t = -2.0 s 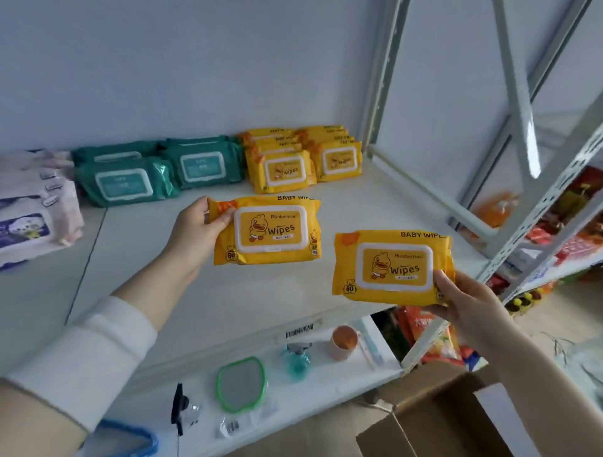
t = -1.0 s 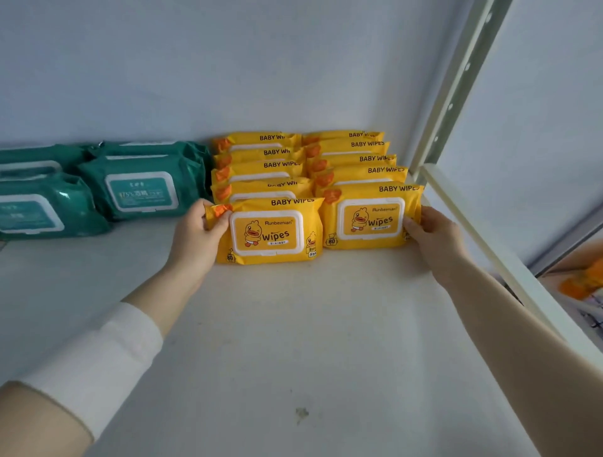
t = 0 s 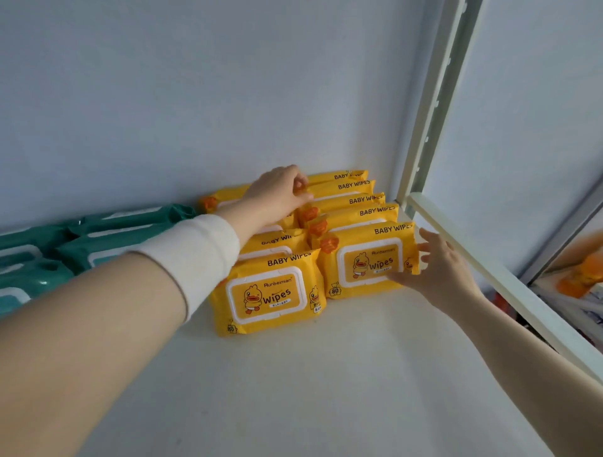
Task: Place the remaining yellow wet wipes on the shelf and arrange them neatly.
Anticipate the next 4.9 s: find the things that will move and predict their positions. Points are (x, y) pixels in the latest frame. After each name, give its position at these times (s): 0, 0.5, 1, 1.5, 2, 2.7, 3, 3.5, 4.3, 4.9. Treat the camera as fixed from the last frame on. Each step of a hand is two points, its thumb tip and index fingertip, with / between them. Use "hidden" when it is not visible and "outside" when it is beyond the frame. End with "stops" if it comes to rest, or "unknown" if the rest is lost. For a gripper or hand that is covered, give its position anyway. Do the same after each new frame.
yellow baby wipes pack: (369, 261) (366, 258) (360, 248) (361, 250) (359, 248) (358, 238) (360, 239) (362, 242) (349, 245) (349, 245)
left hand: (312, 191)/(306, 178) (319, 188)/(315, 184) (319, 181)/(319, 179) (311, 170)/(311, 168) (331, 182)/(320, 168) (349, 253)/(351, 185) (341, 248)/(351, 186) (342, 251)/(349, 190) (221, 255)/(214, 225) (246, 231)/(243, 221)
right hand: (382, 273)/(417, 230) (374, 272)/(397, 244) (367, 264)/(392, 238) (369, 263)/(388, 246) (368, 260)/(385, 245) (366, 252)/(384, 242) (369, 255)/(389, 244) (369, 258)/(392, 230) (327, 262)/(331, 220) (276, 305)/(316, 238)

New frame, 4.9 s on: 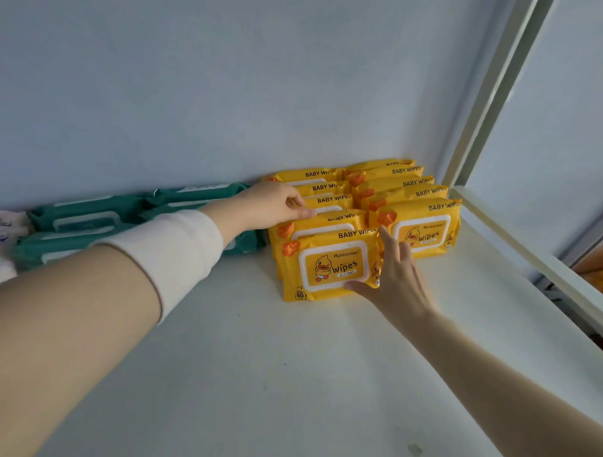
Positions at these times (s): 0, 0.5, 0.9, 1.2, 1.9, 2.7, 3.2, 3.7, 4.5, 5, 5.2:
yellow baby wipes pack: (332, 265) (327, 267) (322, 257) (322, 252) (320, 249) (324, 247) (337, 248) stops
green alcohol wipes pack: (61, 247) (61, 247) (61, 247) (61, 247) (61, 247) (61, 247) (61, 247) (61, 247) (78, 258) (91, 252) (92, 253)
left hand: (318, 213)/(308, 206) (336, 203)/(305, 215) (331, 178)/(313, 212) (327, 229)/(315, 192) (303, 244)/(310, 191) (307, 255)/(308, 190) (232, 305)/(228, 258) (120, 348)/(118, 298) (70, 259)/(74, 221) stops
right hand: (344, 283)/(380, 223) (337, 282)/(371, 245) (331, 268)/(365, 239) (329, 263)/(364, 236) (336, 263)/(364, 240) (358, 264)/(374, 236) (329, 281)/(338, 243) (217, 318)/(234, 278) (127, 273)/(161, 244) (139, 259)/(162, 239) (138, 262)/(161, 242)

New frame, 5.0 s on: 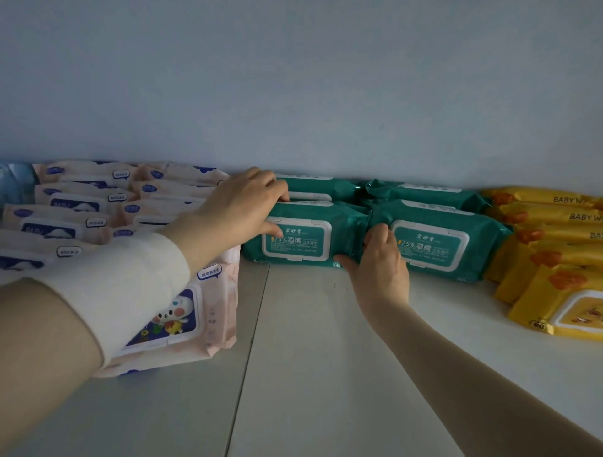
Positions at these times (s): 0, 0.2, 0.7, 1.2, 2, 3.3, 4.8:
green alcohol wipes pack: (300, 235) (298, 235) (318, 239) stops
pink baby wipes pack: (174, 318) (174, 318) hidden hidden hidden (175, 315) (187, 296)
left hand: (283, 232)/(284, 194) (283, 236)/(285, 195) (396, 228)/(396, 188) (400, 232)/(394, 203) (304, 265)/(313, 206) (110, 323)/(117, 264) (119, 303)/(168, 213)
right hand: (340, 253)/(368, 237) (342, 258)/(365, 240) (446, 269)/(468, 278) (452, 267)/(462, 264) (444, 336)/(459, 287) (160, 336)/(242, 262) (188, 308)/(231, 295)

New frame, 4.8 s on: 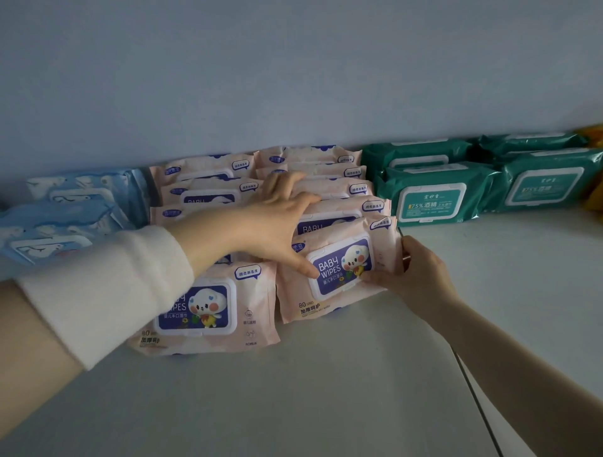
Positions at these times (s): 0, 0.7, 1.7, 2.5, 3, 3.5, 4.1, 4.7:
pink baby wipes pack: (339, 266) (338, 252) (335, 249) (334, 244) (333, 242) (330, 247) stops
pink baby wipes pack: (334, 220) (337, 207) (340, 203) (344, 199) (342, 197) (330, 204) stops
left hand: (317, 274)/(318, 191) (313, 260)/(304, 213) (312, 270)/(328, 176) (316, 258)/(339, 170) (315, 257)/(334, 171) (336, 190)/(327, 161) (316, 174)/(312, 172) (322, 182)/(321, 174)
right hand: (358, 273)/(385, 257) (353, 266)/(391, 257) (354, 264)/(387, 246) (341, 260)/(382, 190) (341, 259)/(395, 188) (343, 261)/(379, 229) (344, 261)/(381, 236) (340, 258)/(378, 234)

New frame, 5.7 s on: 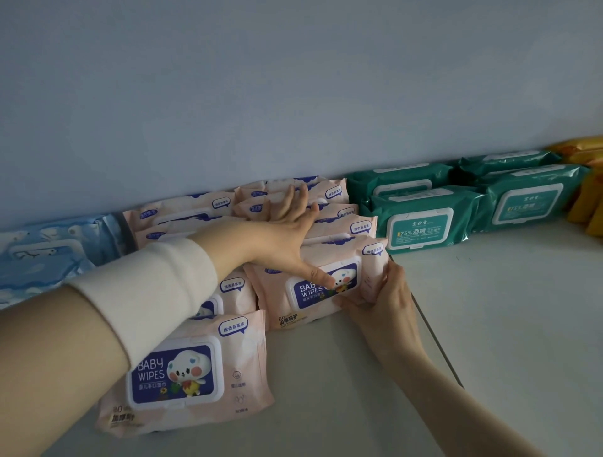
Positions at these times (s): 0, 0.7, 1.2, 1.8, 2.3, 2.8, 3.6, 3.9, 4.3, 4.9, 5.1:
pink baby wipes pack: (181, 374) (181, 374) (181, 374) (181, 374) (181, 374) (181, 374) (181, 348) (182, 347) (179, 342) (184, 324) (184, 321)
pink baby wipes pack: (332, 233) (336, 235) (328, 230) (314, 233) stops
pink baby wipes pack: (224, 297) (224, 297) (224, 297) (224, 297) (224, 297) (224, 297) (177, 290) (193, 282) (152, 291) (109, 280) (109, 280)
pink baby wipes pack: (219, 260) (219, 260) (219, 260) (219, 260) (219, 260) (219, 260) (204, 255) (217, 248) (188, 253) (159, 243) (159, 243)
left hand: (330, 286)/(319, 202) (334, 286)/(330, 195) (298, 284)/(310, 205) (200, 297)/(223, 222) (58, 384)/(92, 311) (110, 321)/(127, 270) (169, 267)/(156, 276) (193, 246)/(195, 251) (183, 277)/(169, 264) (184, 202)/(201, 207) (191, 210)/(197, 228)
right hand: (337, 297)/(369, 263) (340, 298)/(375, 272) (347, 295)/(382, 276) (391, 296)/(407, 235) (282, 329)/(256, 256) (181, 371)/(221, 285) (205, 376)/(233, 308) (209, 368)/(233, 303) (208, 354)/(229, 293) (208, 346)/(238, 285) (208, 340)/(239, 283)

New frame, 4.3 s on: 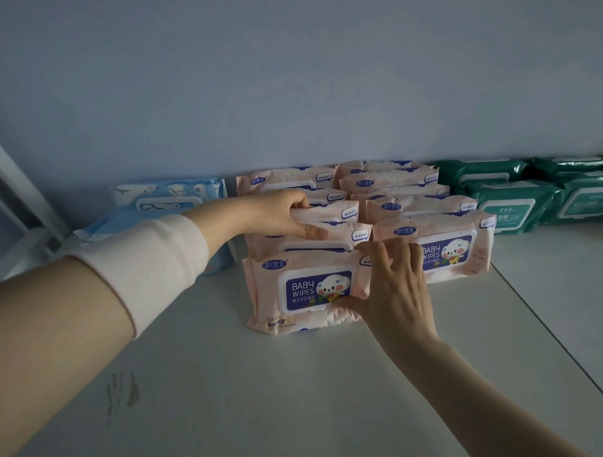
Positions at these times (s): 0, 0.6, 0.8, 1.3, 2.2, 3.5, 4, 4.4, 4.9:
pink baby wipes pack: (313, 289) (310, 276) (312, 273) (303, 262) (312, 260) stops
pink baby wipes pack: (309, 239) (304, 221) (304, 221) (304, 221) (325, 215) (303, 218) stops
pink baby wipes pack: (322, 213) (305, 200) (305, 200) (305, 200) (323, 196) (284, 202) stops
left hand: (331, 231)/(304, 222) (319, 168)/(303, 178) (316, 177)/(303, 197) (324, 175)/(304, 190) (283, 276)/(321, 189) (265, 271)/(304, 184) (132, 305)/(164, 215) (52, 302)/(88, 225) (136, 204)/(137, 172)
right hand: (333, 303)/(365, 249) (329, 298)/(363, 245) (330, 292)/(364, 243) (318, 281)/(353, 233) (336, 284)/(370, 218) (350, 275)/(364, 201) (321, 245)/(315, 195) (242, 244)/(237, 192) (186, 273)/(203, 205)

